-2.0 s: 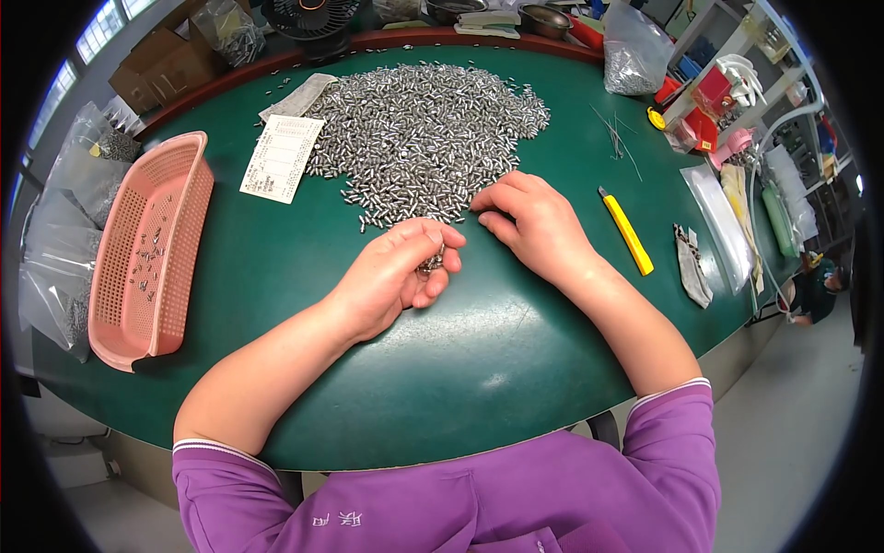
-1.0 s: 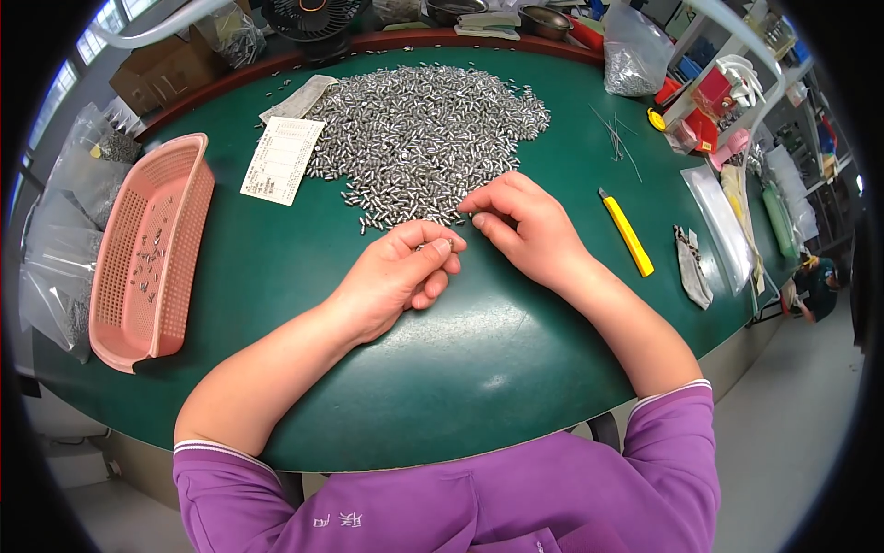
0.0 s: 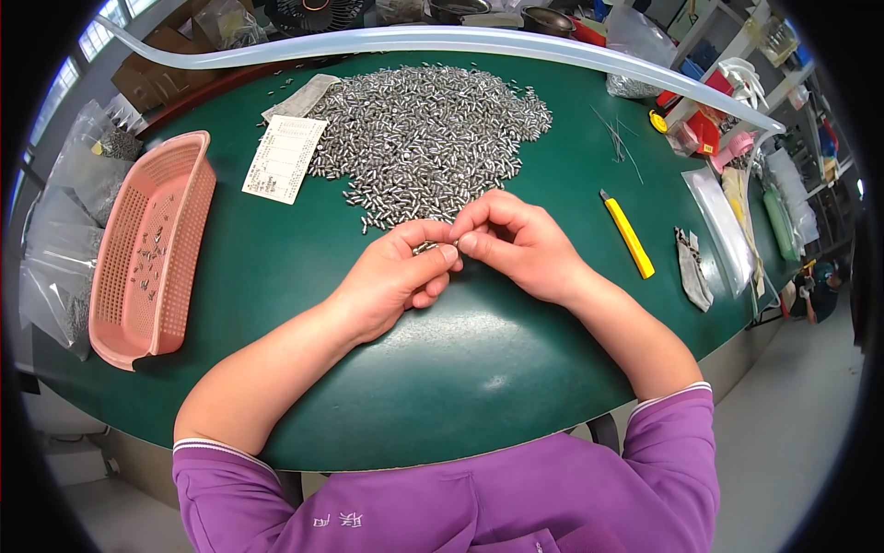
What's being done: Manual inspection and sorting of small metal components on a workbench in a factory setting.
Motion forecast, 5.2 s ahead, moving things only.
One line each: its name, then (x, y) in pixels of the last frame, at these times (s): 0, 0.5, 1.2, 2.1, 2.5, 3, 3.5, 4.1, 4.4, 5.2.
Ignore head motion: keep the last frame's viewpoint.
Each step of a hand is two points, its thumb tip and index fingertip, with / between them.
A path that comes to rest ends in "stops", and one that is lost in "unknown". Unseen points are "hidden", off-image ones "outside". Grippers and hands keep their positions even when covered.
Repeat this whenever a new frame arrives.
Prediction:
handful of small metal pins: (423, 250) (424, 275) (424, 249) (426, 273) (423, 251) (430, 261) (423, 249) (424, 276) (424, 274) (422, 282)
small metal pin: hidden (474, 206) (454, 247) hidden hidden hidden hidden hidden hidden hidden
small metal pin: hidden hidden hidden hidden hidden (473, 215) (455, 245) (451, 238) hidden hidden
left hand: (450, 248)/(457, 239) (447, 239)/(458, 243) (453, 246)/(458, 240) (448, 239)/(453, 244) (450, 241)/(456, 245) (434, 228)/(454, 242) (451, 245)/(457, 241) (445, 236)/(457, 246) (442, 235)/(453, 241) (451, 242)/(455, 245)
right hand: (461, 240)/(458, 234) (490, 209)/(480, 199) (460, 245)/(457, 238) (481, 224)/(479, 216) (469, 229)/(461, 221) (489, 222)/(485, 212) (462, 243)/(458, 238) (479, 236)/(464, 227) (499, 208)/(487, 199) (478, 236)/(484, 222)

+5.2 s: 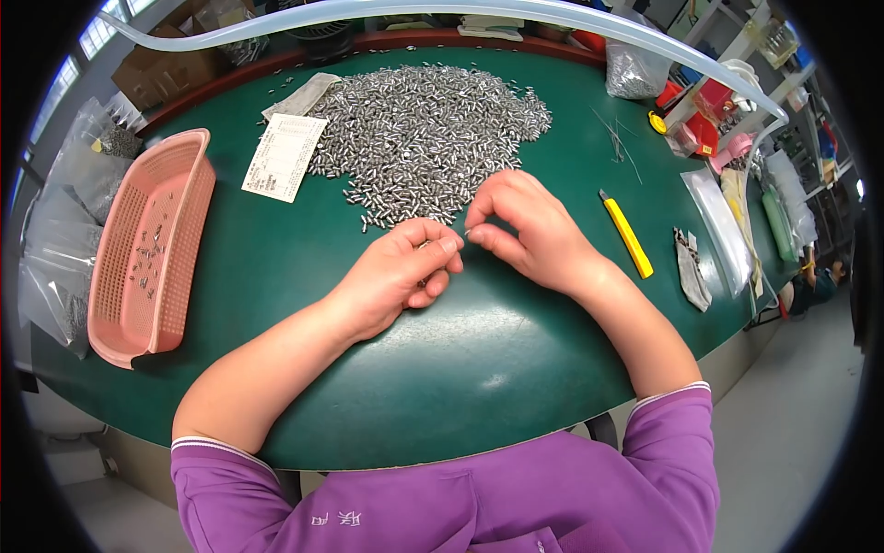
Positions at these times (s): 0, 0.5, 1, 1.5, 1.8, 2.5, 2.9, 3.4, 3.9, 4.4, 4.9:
handful of small metal pins: (423, 281) (429, 268) (430, 271) (424, 250) (432, 268) (424, 270) (423, 269) (420, 249) (421, 248) (420, 246) (431, 265)
small metal pin: hidden hidden (475, 223) (457, 245) hidden hidden hidden hidden hidden hidden hidden
small metal pin: hidden hidden hidden hidden hidden hidden hidden hidden (478, 210) (463, 231) hidden
right hand: (479, 235)/(485, 221) (499, 201)/(494, 190) (487, 222)/(491, 215) (471, 231)/(468, 222) (494, 206)/(486, 194) (495, 214)/(492, 204) (487, 228)/(486, 218) (479, 223)/(476, 211) (493, 214)/(490, 202) (472, 229)/(467, 225) (491, 212)/(479, 196)

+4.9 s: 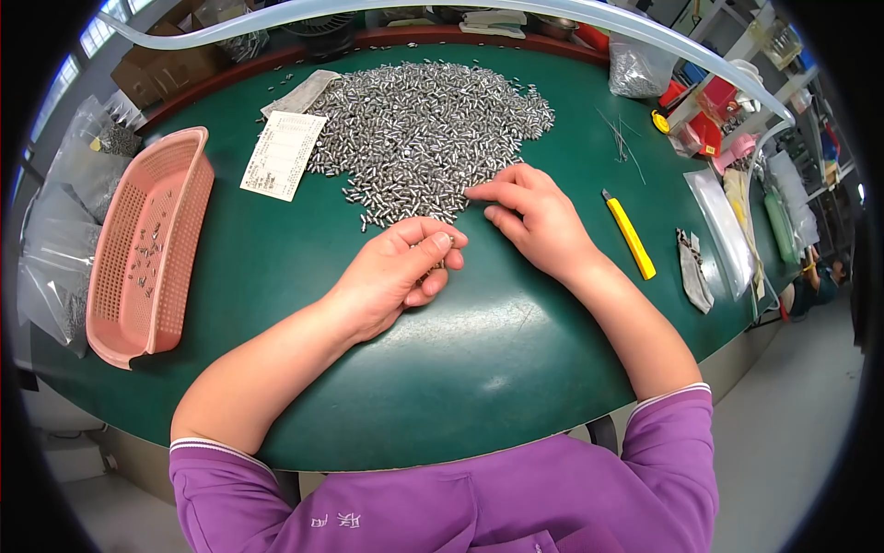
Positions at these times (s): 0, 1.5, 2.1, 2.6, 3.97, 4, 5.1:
handful of small metal pins: (431, 265) (429, 263) (422, 248) (430, 264) (419, 246) (421, 275) (425, 274)
right hand: (492, 211)/(480, 195) (505, 199)/(496, 186) (466, 246)/(471, 234) (495, 206)/(487, 193) (466, 237)/(463, 226) (471, 230)/(467, 217) (483, 224)/(481, 213)

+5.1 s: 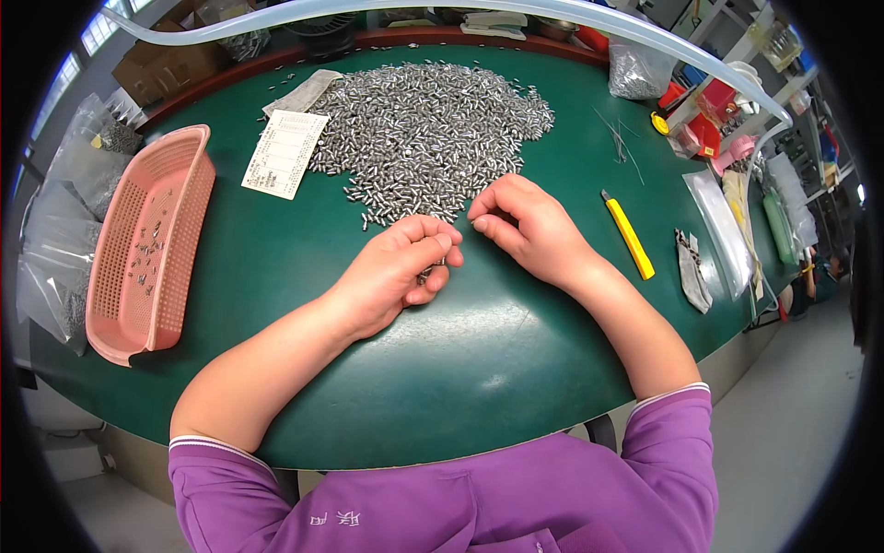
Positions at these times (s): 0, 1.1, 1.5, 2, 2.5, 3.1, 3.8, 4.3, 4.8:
handful of small metal pins: (425, 272) (430, 263) (432, 266) (423, 245) (419, 245) (430, 263) (424, 246) (431, 263) (428, 269)
small metal pin: hidden hidden (489, 210) (458, 242) (457, 240) hidden hidden hidden hidden
right hand: (484, 224)/(482, 213) (502, 206)/(494, 192) (501, 210)/(497, 200) (463, 241)/(457, 235) (472, 239)/(461, 227) (498, 210)/(485, 197) (468, 243)/(472, 232) (486, 222)/(473, 206) (488, 223)/(486, 212)

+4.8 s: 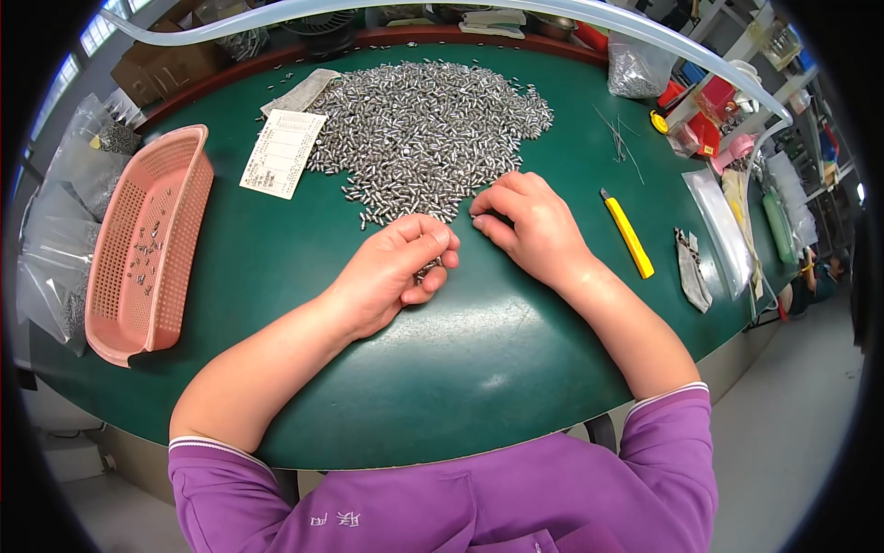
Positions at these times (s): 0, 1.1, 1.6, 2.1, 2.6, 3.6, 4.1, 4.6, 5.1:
left hand: (446, 231)/(450, 243) (436, 225)/(453, 240) (448, 235)/(456, 242) (446, 231)/(458, 245) (434, 223)/(452, 239) (421, 231)/(425, 233) (414, 220)/(419, 225) (425, 235)/(425, 232) (437, 227)/(445, 237)
right hand: (487, 222)/(485, 211) (493, 213)/(489, 203) (468, 243)/(476, 230) (477, 223)/(466, 200) (484, 229)/(480, 216) (446, 246)/(452, 232) (440, 245)/(444, 230) (449, 243)/(452, 230) (466, 235)/(455, 221)

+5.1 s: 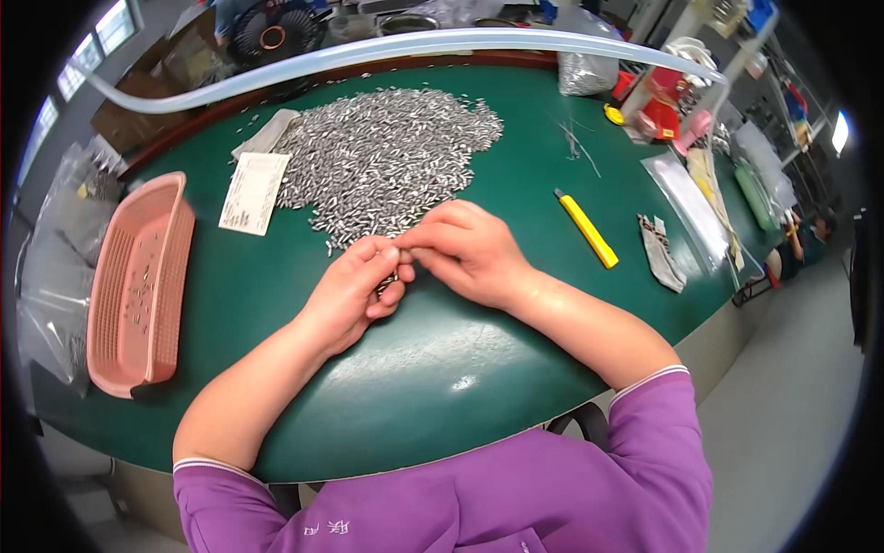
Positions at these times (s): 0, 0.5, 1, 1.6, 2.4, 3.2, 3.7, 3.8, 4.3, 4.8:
yellow utility knife: (587, 228) (587, 228) (587, 228) (587, 228) (575, 212) (511, 407) (477, 404) (476, 404) (479, 405) (566, 333)
handful of small metal pins: (385, 282) (380, 284) (375, 286) (138, 235) (139, 354) hidden hidden hidden hidden hidden
small metal pin: hidden hidden hidden hidden (379, 354) (437, 373) (447, 384) (446, 384) (438, 379) (430, 374)
right hand: (421, 252)/(408, 240) (421, 256)/(408, 242) (423, 237)/(416, 227) (425, 239)/(420, 230) (567, 225)/(572, 201) (535, 445)/(530, 399) (515, 448)/(495, 407) (515, 448)/(493, 408) (519, 450)/(496, 405) (580, 375)/(577, 321)

